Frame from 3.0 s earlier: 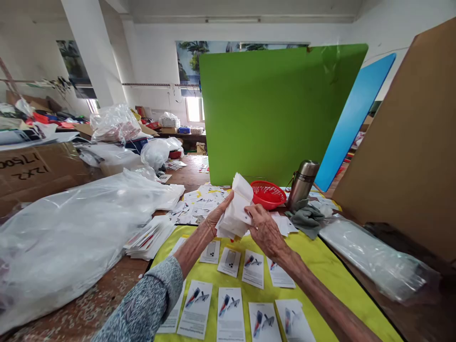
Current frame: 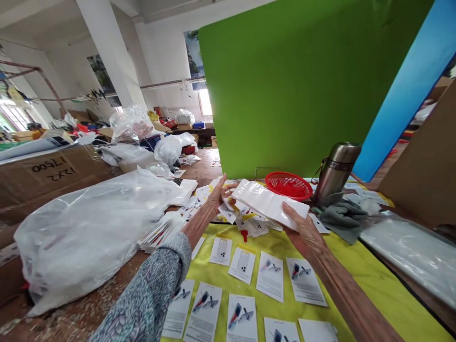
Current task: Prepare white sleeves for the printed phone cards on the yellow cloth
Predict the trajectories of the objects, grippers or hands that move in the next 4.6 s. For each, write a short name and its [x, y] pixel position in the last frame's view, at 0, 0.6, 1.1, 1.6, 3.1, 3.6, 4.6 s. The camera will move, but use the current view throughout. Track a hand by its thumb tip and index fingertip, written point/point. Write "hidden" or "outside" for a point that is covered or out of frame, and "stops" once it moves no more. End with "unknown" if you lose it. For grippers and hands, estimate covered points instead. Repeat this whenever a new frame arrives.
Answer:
thick stack of white sleeves: [269, 203] [268, 198] [252, 206] [255, 222] [228, 208] stops
bunch of printed phone cards: [232, 211] [242, 217] hidden hidden hidden hidden hidden
thin stack of white sleeves: hidden hidden hidden hidden [258, 247] [251, 221] [234, 223]
left hand: [229, 172]/[238, 186] [247, 208]/[250, 204] [253, 199]/[253, 192] [264, 215]/[266, 210] [270, 229]/[266, 238] [246, 212]/[242, 209] [252, 224]/[250, 221]
right hand: [280, 203]/[283, 198] [282, 200]/[287, 195] [278, 200]/[282, 187] [269, 203]/[266, 196] [267, 228]/[260, 221] [266, 222]/[269, 220] [276, 228]/[273, 231]

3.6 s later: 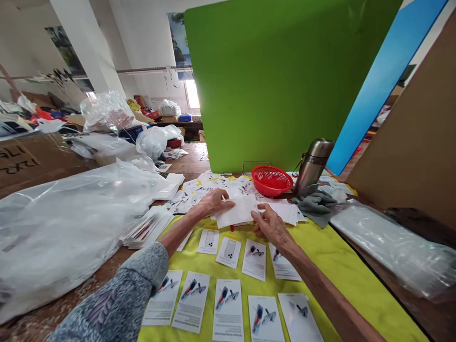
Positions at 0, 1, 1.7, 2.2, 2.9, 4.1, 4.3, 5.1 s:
thin stack of white sleeves: [237, 211] [220, 214] stops
white sleeve: hidden hidden [249, 215] [246, 229] [253, 224] hidden hidden hidden
white sleeve: hidden hidden hidden hidden hidden [237, 219] [242, 230] [241, 229]
left hand: [233, 204]/[228, 201] [238, 216]/[236, 212] [244, 215]/[244, 222] [255, 218]/[247, 226] [248, 229]/[248, 240] [241, 221]/[241, 217] [244, 234]/[244, 223] [241, 225]/[238, 237]
right hand: [250, 212]/[254, 210] [260, 218]/[257, 221] [254, 216]/[254, 219] [244, 223]/[254, 232] [260, 218]/[258, 224] [253, 216]/[253, 198] [251, 223]/[252, 227] [242, 229]/[249, 238]

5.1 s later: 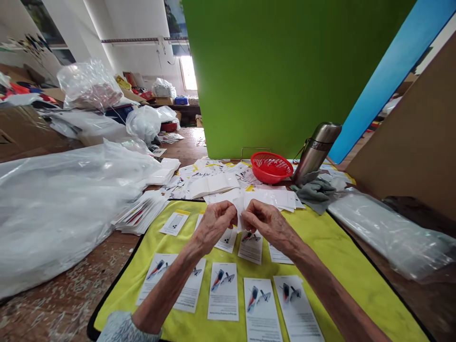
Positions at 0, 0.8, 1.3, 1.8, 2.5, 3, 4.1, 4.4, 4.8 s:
white sleeve: [240, 214] [238, 207] [239, 209] [251, 196] [269, 197] [269, 197] [269, 197] hidden hidden
white sleeve: hidden hidden hidden hidden [232, 199] [240, 211] [242, 213] [255, 193] [259, 195]
left hand: [240, 210]/[236, 222] [240, 214]/[240, 223] [237, 224]/[231, 234] [229, 204]/[226, 202] [224, 201]/[224, 204] [242, 213]/[241, 217] [237, 222]/[237, 233] [233, 206]/[228, 209] [232, 206]/[223, 194]
right hand: [240, 214]/[248, 223] [244, 217]/[237, 221] [248, 214]/[246, 222] [273, 192]/[270, 192] [246, 204]/[245, 202] [239, 215]/[250, 224] [250, 215]/[249, 220] [267, 193]/[271, 201] [272, 198]/[269, 192]

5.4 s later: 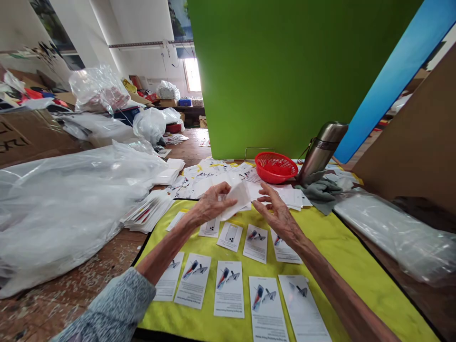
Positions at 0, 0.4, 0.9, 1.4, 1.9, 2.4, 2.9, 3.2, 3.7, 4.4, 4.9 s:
white sleeve: [236, 200] [243, 211] [242, 218] [244, 215] [258, 190] [267, 192] stops
white sleeve: hidden hidden hidden hidden hidden hidden hidden [238, 200] [243, 206] [242, 225] [243, 222]
left hand: [235, 200]/[231, 199] [240, 212]/[237, 215] [249, 211]/[246, 225] [238, 223]/[238, 234] [234, 204]/[223, 199] [227, 201]/[225, 199] [224, 199]/[224, 199] [230, 202]/[232, 204] [237, 207]/[235, 202] [241, 215]/[241, 228] [239, 219]/[241, 228]
right hand: [256, 202]/[256, 189] [250, 209]/[254, 214] [241, 219]/[253, 228] [251, 216]/[249, 224] [277, 193]/[275, 193] [263, 204]/[257, 203] [254, 211]/[251, 212] [240, 211]/[246, 198] [246, 209]/[247, 216] [237, 220]/[242, 233] [240, 222]/[247, 232]

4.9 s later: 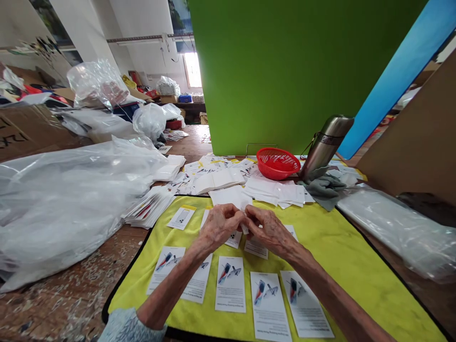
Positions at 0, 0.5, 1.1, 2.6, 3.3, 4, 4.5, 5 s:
white sleeve: [244, 218] [244, 213] [248, 201] [261, 187] [261, 187] hidden hidden hidden
white sleeve: hidden hidden hidden [239, 214] [243, 205] [257, 184] hidden hidden
left hand: [240, 214]/[242, 224] [240, 215]/[242, 226] [236, 206]/[233, 214] [245, 200]/[243, 213] [233, 212]/[232, 219] [230, 198]/[225, 188] [229, 188]/[227, 189] [233, 191]/[231, 194]
right hand: [241, 217]/[249, 228] [249, 218]/[244, 221] [259, 199]/[263, 205] [234, 207]/[242, 217] [248, 209]/[245, 212] [266, 191]/[263, 189] [251, 193]/[251, 190] [249, 194]/[250, 191]

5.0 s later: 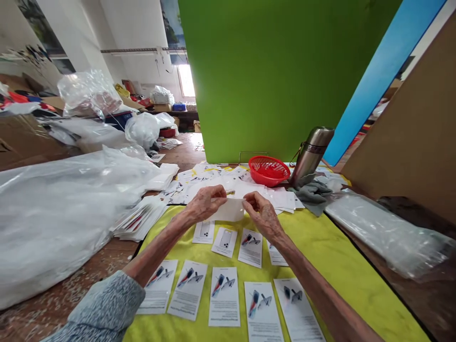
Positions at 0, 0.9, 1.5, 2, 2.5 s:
white sleeve: [227, 210] [235, 222] [233, 222] [227, 201] [232, 216]
left hand: [227, 199]/[225, 203] [242, 209]/[231, 219] [229, 215]/[221, 228] [212, 201]/[210, 199] [240, 209]/[234, 222]
right hand: [242, 202]/[244, 198] [229, 214]/[240, 223] [235, 210]/[236, 215] [243, 200]/[244, 205] [231, 215]/[238, 223]

